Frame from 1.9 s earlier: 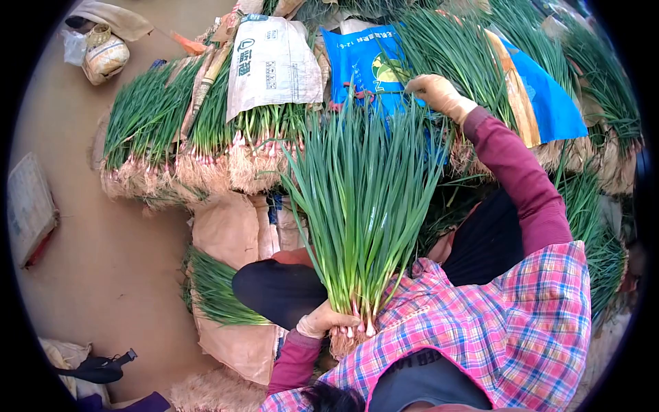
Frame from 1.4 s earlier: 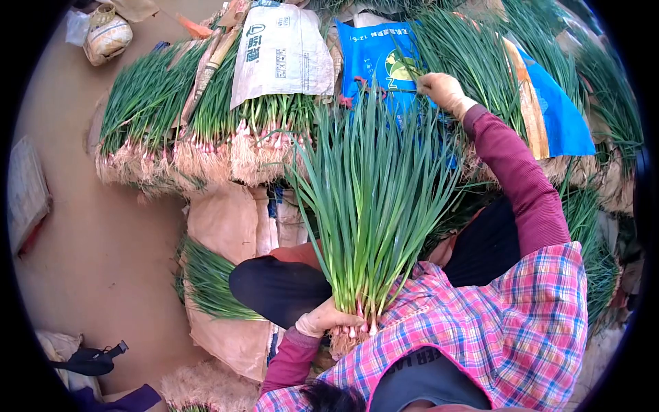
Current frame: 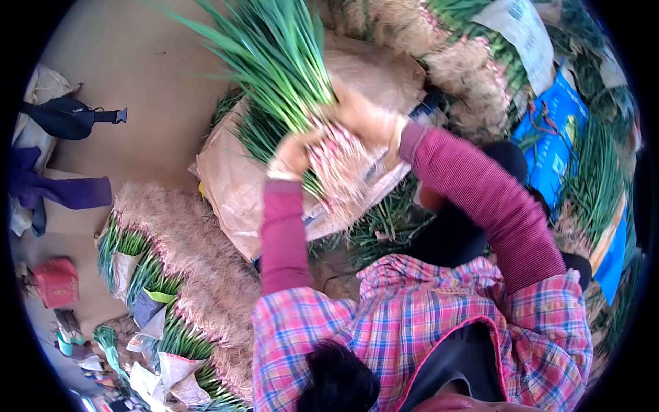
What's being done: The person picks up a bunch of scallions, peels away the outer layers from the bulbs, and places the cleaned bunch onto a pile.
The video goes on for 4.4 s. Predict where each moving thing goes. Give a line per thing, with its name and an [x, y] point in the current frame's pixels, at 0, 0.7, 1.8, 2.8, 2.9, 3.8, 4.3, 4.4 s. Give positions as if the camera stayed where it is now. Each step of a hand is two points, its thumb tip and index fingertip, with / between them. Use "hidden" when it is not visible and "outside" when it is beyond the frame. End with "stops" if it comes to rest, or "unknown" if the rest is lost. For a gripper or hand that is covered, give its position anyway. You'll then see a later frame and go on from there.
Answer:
large scallion bunch: [290, 88] [305, 131] [335, 138] stops
left hand: [325, 125]/[329, 119] [349, 165]/[329, 160] [484, 140]/[488, 126] [541, 215]/[545, 221] [547, 215]/[551, 222] [542, 215]/[543, 214] [534, 214]/[535, 214] [533, 213]/[533, 214]
right hand: [317, 110]/[314, 81] [360, 157]/[369, 128] [515, 210]/[516, 207] [545, 209]/[543, 206] [548, 209]/[545, 205] [544, 226]/[546, 227] [544, 206]/[540, 206] [541, 206]/[536, 205]

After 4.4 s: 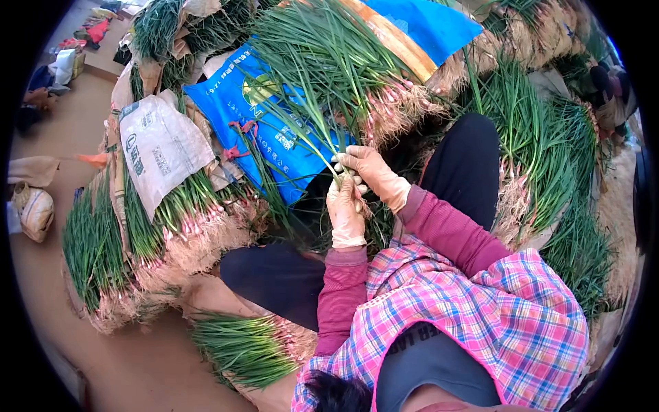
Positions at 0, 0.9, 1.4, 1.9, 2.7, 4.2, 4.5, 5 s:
small scallion bunch: [324, 149] [328, 154] [328, 154] [327, 149] [296, 160] [302, 158] [301, 160] [314, 165]
left hand: [347, 173]/[351, 167] [357, 172]/[354, 170] [348, 175]/[351, 172] [326, 179]/[352, 163] [318, 181]/[329, 166] [346, 176]/[345, 166] [347, 175]/[343, 165] [353, 177]/[347, 173]
right hand: [339, 154]/[338, 160] [350, 170]/[351, 153] [370, 166]/[369, 168] [381, 124]/[379, 133] [395, 85]/[398, 81] [522, 140]/[520, 136] [419, 127]/[421, 121] [357, 158]/[357, 160]

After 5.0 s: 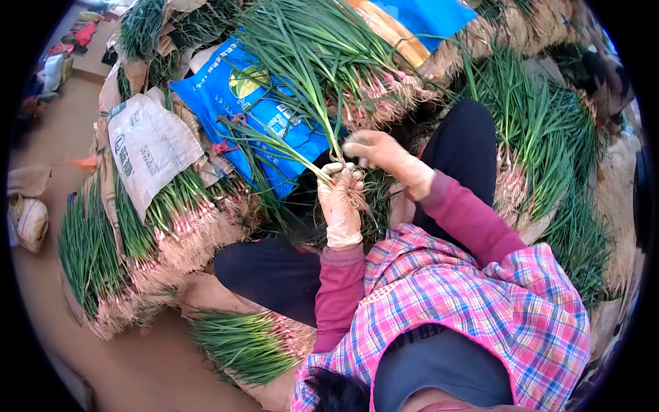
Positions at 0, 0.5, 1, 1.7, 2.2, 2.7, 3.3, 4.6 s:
small scallion bunch: [304, 157] [303, 156] [297, 153] [304, 153] [295, 157] [294, 154] [311, 127] [316, 151]
left hand: [345, 167]/[339, 163] [333, 174]/[331, 169] [329, 178]/[328, 163] [347, 171]/[339, 168] [325, 177]/[324, 171] [327, 177]/[335, 172] [341, 167]/[357, 156] [347, 172]/[353, 168]
right hand: [349, 148]/[348, 150] [341, 162]/[342, 173] [346, 133]/[352, 143] [344, 124]/[345, 128] [328, 161]/[315, 152] [336, 158]/[335, 163] [408, 19]/[398, 21] [354, 163]/[349, 163]

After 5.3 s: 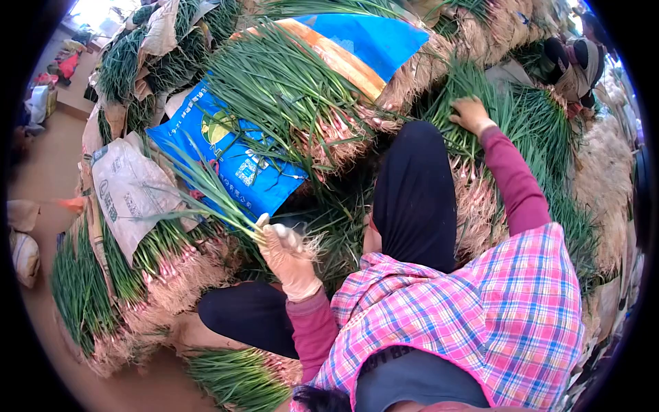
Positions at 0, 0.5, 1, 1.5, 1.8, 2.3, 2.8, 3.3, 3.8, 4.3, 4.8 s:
small scallion bunch: [229, 209] [235, 210] [233, 219] [246, 212] [220, 234] [252, 210] [256, 205] [238, 210] [260, 208] [260, 213] [250, 215]
left hand: [267, 227]/[265, 214] [272, 220]/[272, 213] [280, 225]/[271, 221] [291, 222]/[283, 219] [262, 231]/[254, 231] [296, 221]/[291, 219] [284, 227]/[293, 215] [276, 227]/[280, 211] [305, 219]/[301, 214] [289, 231]/[298, 216] [276, 231]/[284, 217]
right hand: [450, 117]/[452, 106] [447, 98]/[447, 88] [295, 206]/[298, 204] [294, 209]/[291, 193] [320, 181]/[323, 180] [295, 190]/[297, 193] [287, 188]/[286, 194] [328, 120]/[330, 119] [311, 177]/[321, 184] [300, 175]/[295, 186] [279, 175]/[279, 189]

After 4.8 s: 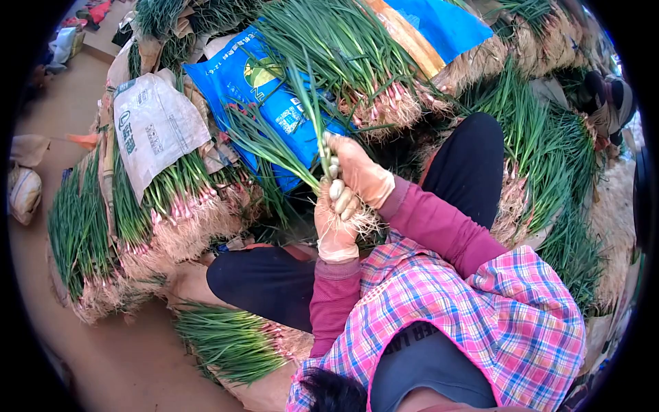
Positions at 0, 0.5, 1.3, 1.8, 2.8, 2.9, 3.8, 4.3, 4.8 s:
small scallion bunch: [295, 160] [271, 161] [308, 158] [268, 168] [299, 161] [302, 162] [286, 167] [289, 167] [303, 154]
single scallion: hidden hidden hidden hidden hidden hidden [377, 60] [395, 65] hidden
left hand: [321, 180]/[335, 166] [309, 185]/[315, 165] [355, 178]/[353, 171] [319, 203]/[305, 174] [344, 179]/[345, 171] [345, 181]/[349, 171] [332, 182]/[332, 173] [335, 183]/[330, 173] [341, 178]/[347, 170]
right hand: [332, 124]/[329, 139] [356, 227]/[355, 227] [357, 135]/[351, 141] [353, 222]/[346, 209] [351, 145]/[341, 153] [354, 142]/[342, 150] [379, 78]/[377, 77] [415, 84]/[408, 78] [490, 130]/[491, 132]

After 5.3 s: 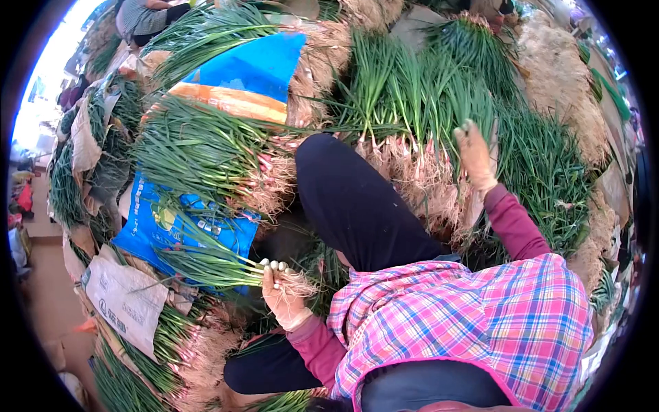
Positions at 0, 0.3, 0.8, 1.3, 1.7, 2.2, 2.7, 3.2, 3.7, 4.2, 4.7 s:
small scallion bunch: [229, 270] [230, 266] [232, 268] [231, 262] [224, 268] [209, 288] [223, 280] [220, 288] [205, 320] [202, 319] [227, 286]
left hand: [267, 267]/[267, 258] [270, 267]/[268, 257] [269, 269]/[269, 261] [273, 261]/[274, 253] [265, 266]/[265, 257] [247, 284]/[242, 271] [264, 270]/[260, 266] [256, 286]/[255, 279] [234, 320]/[219, 298] [240, 312]/[224, 297] [267, 275]/[263, 272]
right hand: [452, 127]/[466, 115] [379, 123]/[408, 103] [344, 124]/[361, 103] [361, 102]/[392, 84] [348, 106]/[372, 82] [241, 187]/[243, 179] [249, 258]/[250, 261] [239, 247]/[233, 249] [242, 231]/[249, 220] [248, 225]/[248, 219] [241, 256]/[242, 254]

